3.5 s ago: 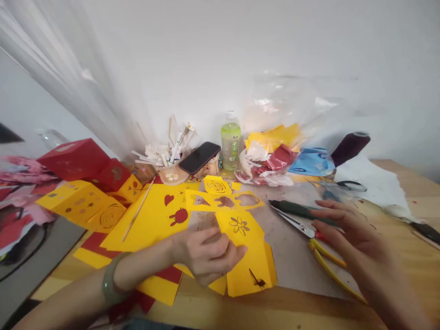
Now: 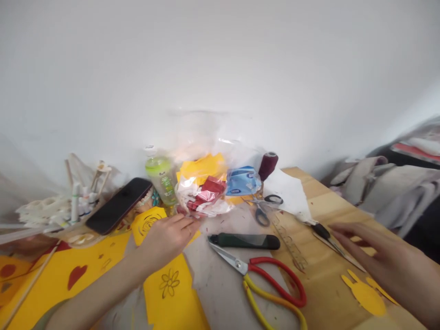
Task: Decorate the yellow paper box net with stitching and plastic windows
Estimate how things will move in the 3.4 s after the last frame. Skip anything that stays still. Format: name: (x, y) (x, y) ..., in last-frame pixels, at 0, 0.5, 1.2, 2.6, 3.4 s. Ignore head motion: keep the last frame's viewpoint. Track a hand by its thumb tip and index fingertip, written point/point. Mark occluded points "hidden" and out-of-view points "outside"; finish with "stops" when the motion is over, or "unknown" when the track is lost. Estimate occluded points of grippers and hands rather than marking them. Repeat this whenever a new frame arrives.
clear plastic sheet: (265, 231) (263, 219) (260, 220) (282, 200) (282, 200)
white tape roll: hidden hidden hidden (176, 233) (140, 234)
left hand: (195, 230)/(200, 226) (243, 252)/(245, 231) (230, 234)/(238, 229) (195, 255)/(191, 254) (151, 250)/(157, 233)
right hand: (334, 240)/(331, 233) (291, 204)/(286, 198) (291, 202)/(291, 206) (195, 252)/(184, 252) (153, 244)/(146, 257)

